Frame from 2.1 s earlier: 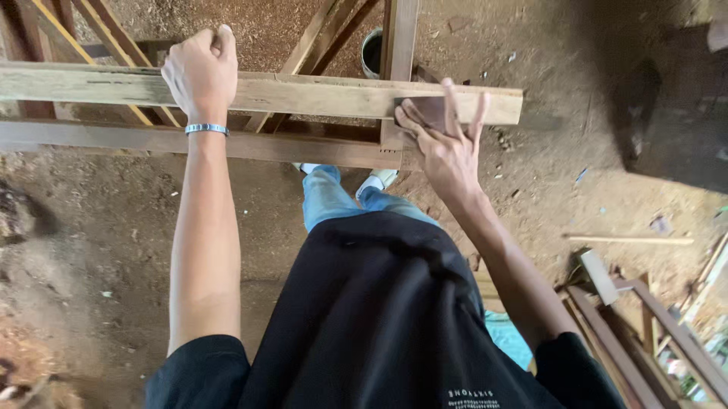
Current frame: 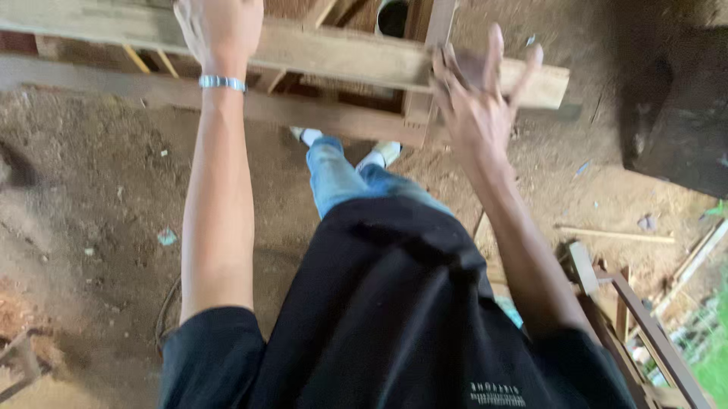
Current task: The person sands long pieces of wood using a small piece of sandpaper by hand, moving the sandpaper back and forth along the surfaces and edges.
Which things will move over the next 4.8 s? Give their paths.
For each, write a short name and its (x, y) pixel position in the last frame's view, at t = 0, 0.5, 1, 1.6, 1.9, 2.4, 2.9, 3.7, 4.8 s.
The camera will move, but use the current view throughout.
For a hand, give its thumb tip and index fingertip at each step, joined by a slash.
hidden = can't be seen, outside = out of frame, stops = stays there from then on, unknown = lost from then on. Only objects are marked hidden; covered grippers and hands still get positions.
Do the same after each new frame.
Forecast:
small dark sandpaper piece: (470, 70) (436, 89) (444, 80) (461, 86) (451, 88) (438, 69) (426, 89) (459, 80) (475, 75)
long pale wooden plank: hidden (278, 54) (288, 59) (271, 50) (254, 44) (259, 41) (254, 44) (251, 43) (250, 39)
right hand: (439, 82)/(434, 43) (419, 103)/(411, 78) (410, 93)/(410, 64) (425, 104)/(424, 72) (422, 100)/(424, 75) (399, 78)/(400, 55) (400, 105)/(402, 87) (425, 84)/(434, 57) (445, 100)/(450, 69)

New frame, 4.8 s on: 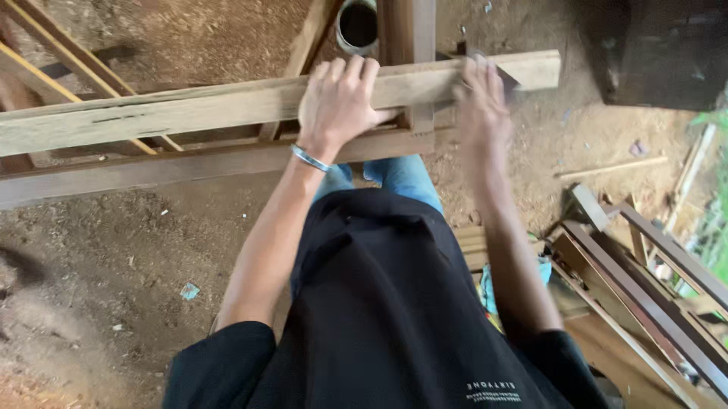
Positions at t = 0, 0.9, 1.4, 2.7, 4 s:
small dark sandpaper piece: (494, 78) (511, 103) (497, 87) (503, 86) (520, 96)
right hand: (469, 107)/(467, 78) (489, 108)/(482, 87) (477, 101)/(472, 82) (474, 97)/(474, 78) (491, 105)/(496, 87)

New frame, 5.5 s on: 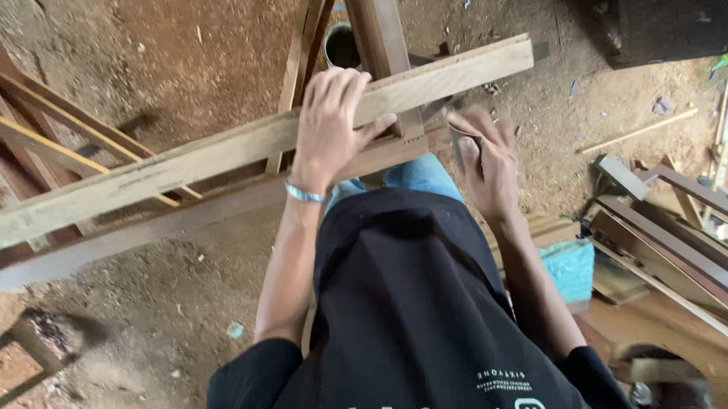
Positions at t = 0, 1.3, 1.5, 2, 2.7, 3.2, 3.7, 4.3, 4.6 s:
small dark sandpaper piece: (466, 134) (482, 66) (475, 57) (506, 64) (501, 70) (472, 66) (478, 54) (475, 70) (480, 67)
long pale wooden plank: (268, 137) (364, 91) (355, 90) (340, 92) (329, 93) (330, 95) (330, 96) (326, 108) (322, 97)
left hand: (396, 121)/(365, 75) (489, 89)/(496, 59) (492, 71)/(495, 40) (510, 80)/(527, 48) (504, 80)/(517, 54) (476, 73)/(491, 42) (488, 71)/(497, 42) (482, 87)/(498, 55) (485, 87)/(502, 58)
right hand: (466, 140)/(455, 123) (491, 92)/(492, 42) (478, 84)/(488, 42) (468, 75)/(479, 44) (459, 78)/(463, 54) (454, 91)/(466, 48) (458, 81)/(464, 48) (456, 93)/(465, 50) (455, 88)/(464, 48)

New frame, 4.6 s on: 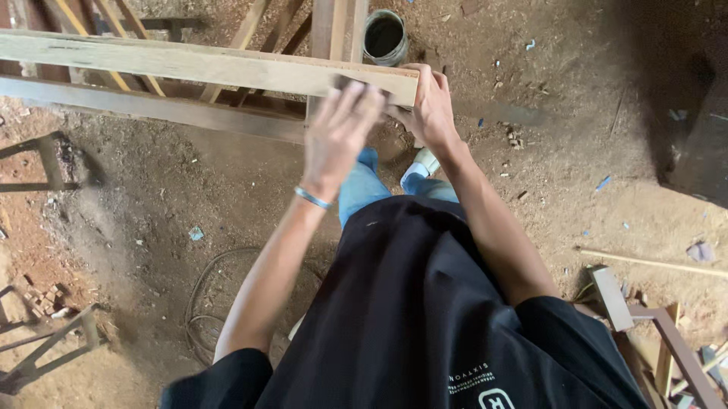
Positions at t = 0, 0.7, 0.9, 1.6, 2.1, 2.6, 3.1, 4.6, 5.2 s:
small dark sandpaper piece: (362, 93) (362, 93) (365, 76) (363, 64) (396, 85) (358, 76) (381, 88) (412, 80) (376, 79)
long pale wooden plank: (209, 65) (211, 66) (231, 59) (242, 58) (248, 60) (230, 54) (226, 54) (239, 57) (236, 56)
left hand: (373, 117)/(384, 92) (374, 111)/(384, 92) (383, 95)/(383, 69) (382, 91)/(387, 60) (402, 109)/(415, 82) (374, 94)/(383, 66) (396, 105)/(400, 77) (422, 92)/(430, 66) (392, 101)/(403, 73)
right hand: (386, 107)/(401, 68) (384, 98)/(397, 64) (387, 95)/(395, 63) (395, 94)/(401, 57) (399, 85)/(401, 62) (391, 93)/(404, 55) (402, 95)/(413, 56) stops

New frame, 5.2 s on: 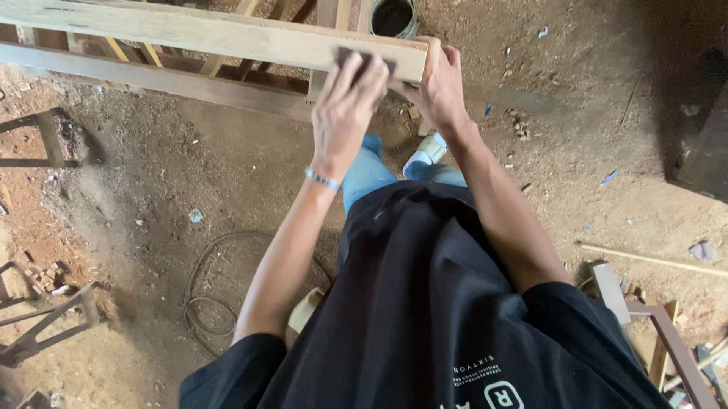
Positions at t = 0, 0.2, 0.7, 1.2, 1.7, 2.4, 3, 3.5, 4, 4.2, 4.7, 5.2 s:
small dark sandpaper piece: (364, 66) (385, 66) (360, 54) (382, 57) (383, 69) (379, 76) (348, 55) (384, 76) (355, 66) (384, 83) (353, 55) (377, 86)
long pale wooden plank: (216, 33) (220, 32) (234, 35) (290, 56) (286, 52) (272, 56) (279, 65) (279, 62) (272, 60) (270, 63) (273, 58) (258, 62)
left hand: (381, 90)/(393, 61) (397, 92)/(409, 62) (376, 69)/(379, 37) (396, 83)/(403, 50) (392, 96)/(406, 69) (386, 102)/(403, 74) (374, 79)/(379, 50) (391, 107)/(403, 80) (376, 88)/(375, 54) (394, 104)/(403, 72) (371, 82)/(377, 44) (382, 113)/(399, 83)

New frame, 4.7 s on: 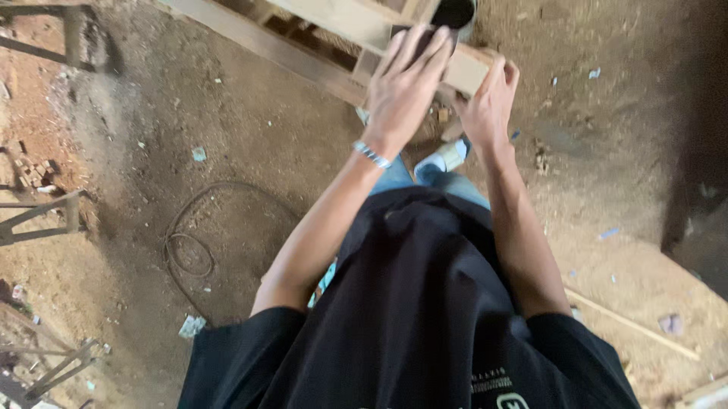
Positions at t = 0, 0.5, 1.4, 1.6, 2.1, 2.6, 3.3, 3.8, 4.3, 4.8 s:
small dark sandpaper piece: (422, 43) (437, 82) (271, 52) (327, 62) (326, 48) (320, 26) (318, 15) (346, 50) (316, 22) (349, 43)
long pale wooden plank: (364, 22) (349, 21) (111, 23) (111, 23) (110, 17) (148, 8) outside outside outside outside
left hand: (429, 76)/(450, 41) (432, 109)/(461, 85) (285, 70)/(282, 50) (351, 84)/(356, 58) (339, 74)/(347, 50) (347, 36)/(345, 11) (343, 38)/outside (366, 69)/(373, 45) (330, 41)/(339, 10) (369, 66)/(376, 36)
right hand: (450, 85)/(472, 52) (457, 77)/(467, 52) (433, 52)/outside (416, 47)/outside (433, 43)/(444, 55) (427, 40)/(435, 51) (397, 70)/(438, 46) (393, 78)/(442, 42) stops

